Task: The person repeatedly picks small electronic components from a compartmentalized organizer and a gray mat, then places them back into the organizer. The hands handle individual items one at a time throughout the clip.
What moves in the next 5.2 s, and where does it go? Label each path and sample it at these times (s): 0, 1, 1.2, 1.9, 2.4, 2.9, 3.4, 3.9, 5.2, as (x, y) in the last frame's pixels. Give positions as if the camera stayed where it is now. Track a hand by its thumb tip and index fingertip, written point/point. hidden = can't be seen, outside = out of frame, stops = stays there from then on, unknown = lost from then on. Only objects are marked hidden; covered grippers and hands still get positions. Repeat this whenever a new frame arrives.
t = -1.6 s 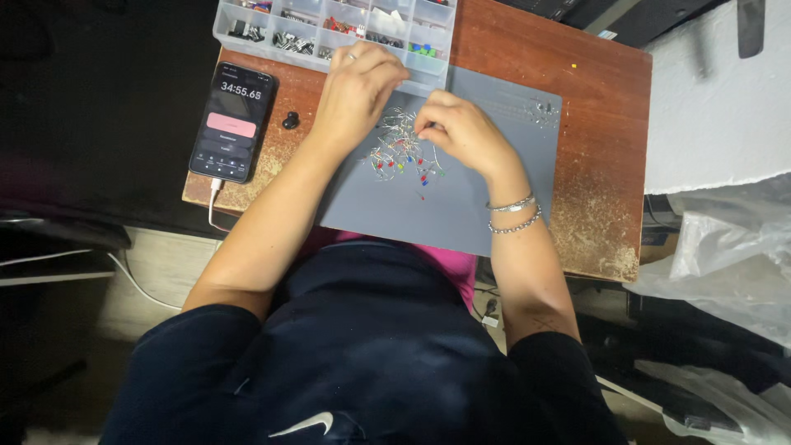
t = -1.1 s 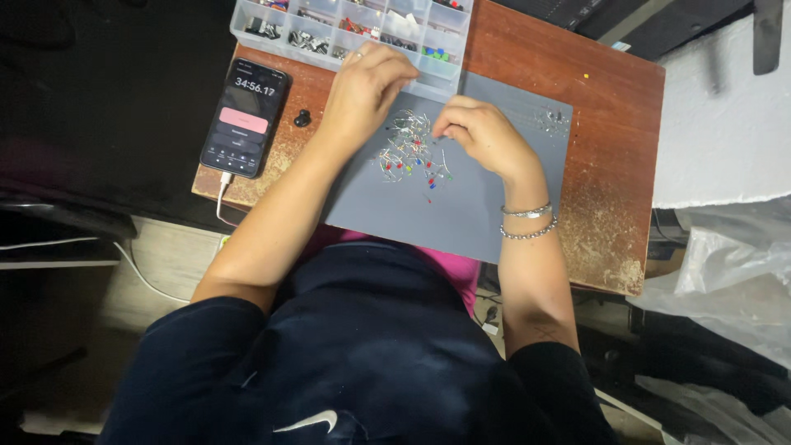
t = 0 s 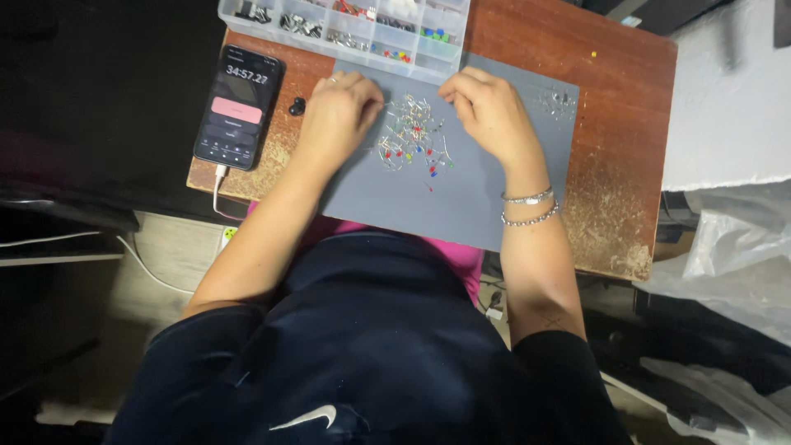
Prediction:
yellow LED: (409, 156) (412, 155) (411, 154) (448, 69) (440, 67) (407, 44) (432, 76) (444, 67) (445, 67)
left hand: (376, 104)/(376, 104) (407, 153)/(407, 147) (409, 144)/(399, 151) (443, 73)/(442, 70) (436, 61)/(432, 67) (412, 36)/(407, 41) (431, 67)/(418, 70) (441, 72)/(437, 67) (439, 72)/(442, 63)
right hand: (463, 93)/(444, 98) (460, 93)/(442, 97) (461, 94)/(441, 97) (453, 76)/(445, 80) (457, 71)/(448, 76) (459, 68)/(454, 55) (437, 79)/(439, 91) (449, 69)/(446, 78) (456, 71)/(442, 71)

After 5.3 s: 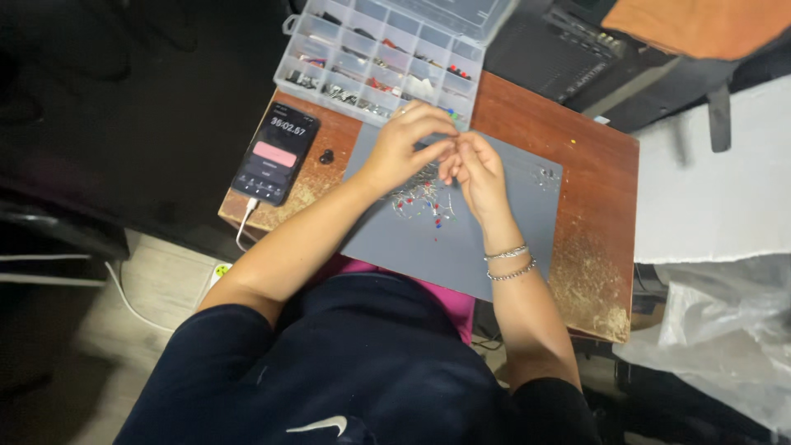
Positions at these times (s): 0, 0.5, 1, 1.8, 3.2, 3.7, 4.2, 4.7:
right hand: (465, 143)/(451, 140) (457, 144)/(453, 142) (450, 147)/(450, 147) (448, 149)/(448, 146) (449, 146)/(455, 142) (484, 143)/(485, 145) (477, 147)/(474, 151) (450, 151)/(447, 150)

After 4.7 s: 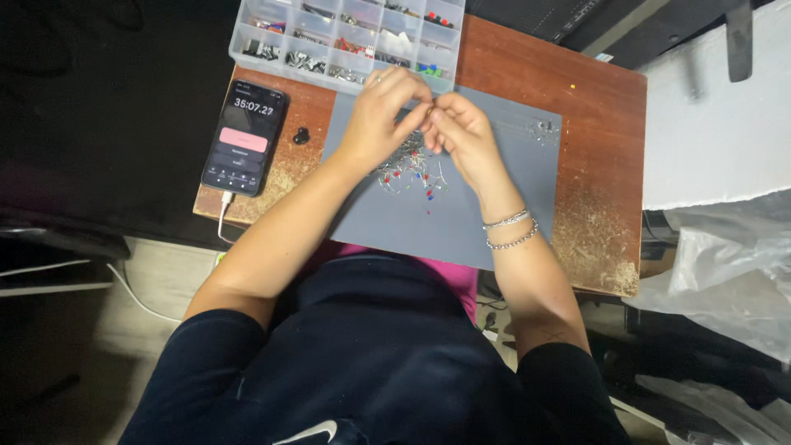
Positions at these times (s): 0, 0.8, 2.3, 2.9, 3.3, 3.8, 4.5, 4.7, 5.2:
left hand: (430, 102)/(425, 105) (430, 97)/(428, 104) (437, 101)/(433, 99) (425, 94)/(423, 86) (423, 93)/(421, 99) (379, 67)/(385, 64) (406, 152)/(406, 149) (407, 152)/(402, 156) (394, 146)/(408, 142)
right hand: (432, 114)/(429, 113) (432, 111)/(430, 107) (434, 108)/(430, 108) (429, 111)/(429, 114) (445, 100)/(440, 98) (468, 91)/(457, 80) (641, 94)/(571, 76) (629, 90)/(551, 81) (572, 76)/(499, 87)

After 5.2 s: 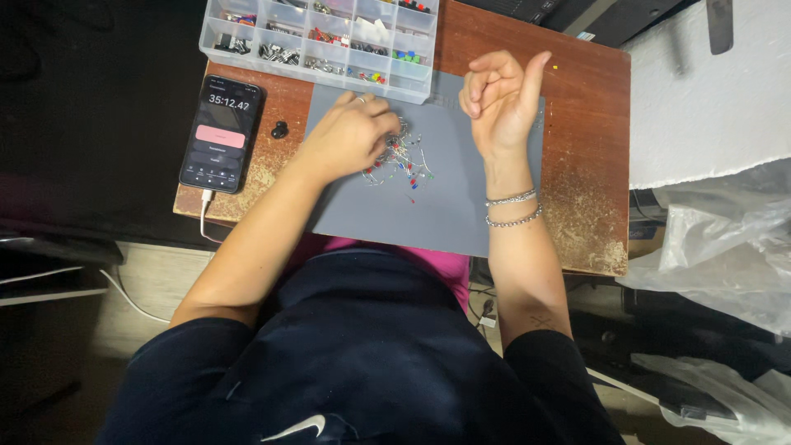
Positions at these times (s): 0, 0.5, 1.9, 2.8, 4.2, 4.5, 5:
red LED: (397, 142) (399, 143) (401, 105) hidden (417, 84) stops
left hand: (376, 138)/(390, 133) (389, 144)/(392, 144) (400, 117)/(397, 106) (415, 82)/(416, 63) (412, 81)/(406, 84) (415, 84)/(411, 87) (408, 82)/(404, 85)
right hand: (548, 58)/(476, 72) (530, 60)/(463, 76) (406, 97)/(405, 91) (458, 67)/(460, 68) (413, 96)/(413, 100) (418, 92)/(418, 99) (412, 93)/(409, 106)

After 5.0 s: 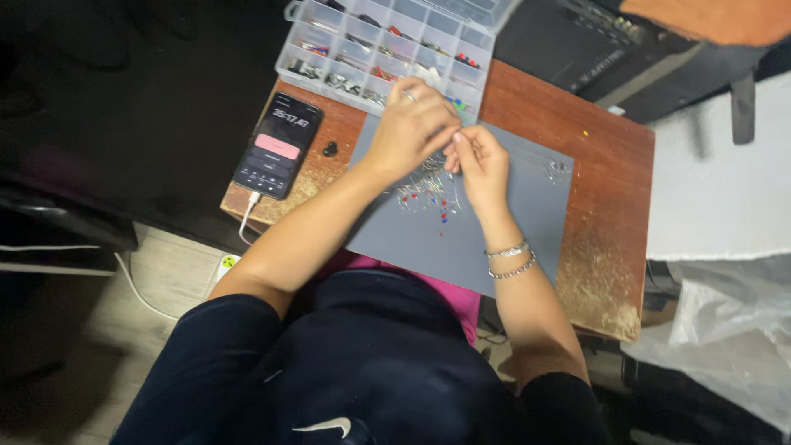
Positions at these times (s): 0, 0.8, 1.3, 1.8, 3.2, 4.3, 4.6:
left hand: (460, 125)/(454, 127) (462, 125)/(460, 123) (456, 123)/(450, 131) (456, 115)/(453, 124) (464, 130)/(466, 119) (406, 105)/(411, 110) (420, 101)/(420, 105)
right hand: (457, 135)/(453, 146) (460, 136)/(456, 137) (458, 138)/(453, 146) (463, 137)/(456, 141) (462, 135)/(460, 142) (475, 128)/(471, 124) (494, 125)/(529, 92)

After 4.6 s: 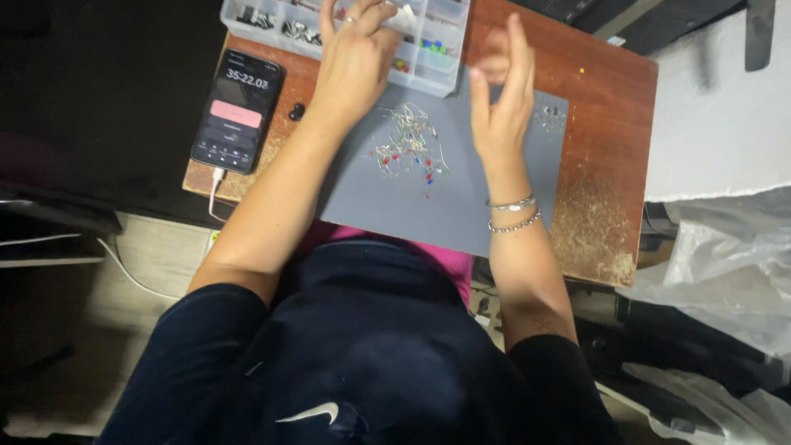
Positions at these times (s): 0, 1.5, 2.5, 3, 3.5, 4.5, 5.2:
red LED: (429, 162) (436, 75) (443, 74) (443, 77) (439, 80) (440, 67) (443, 73)
left hand: (393, 44)/(393, 50) (434, 74)/(435, 73) (443, 73)/(440, 73) (441, 74)/(432, 82) (439, 72)/(428, 83) (440, 62)/(433, 64) (443, 69)/(440, 73)
right hand: (477, 68)/(517, 23) (448, 83)/(449, 85) (442, 83)/(435, 87) (438, 86)/(436, 92) (441, 87)/(438, 99) (445, 76)/(441, 83) (445, 79)/(440, 84)

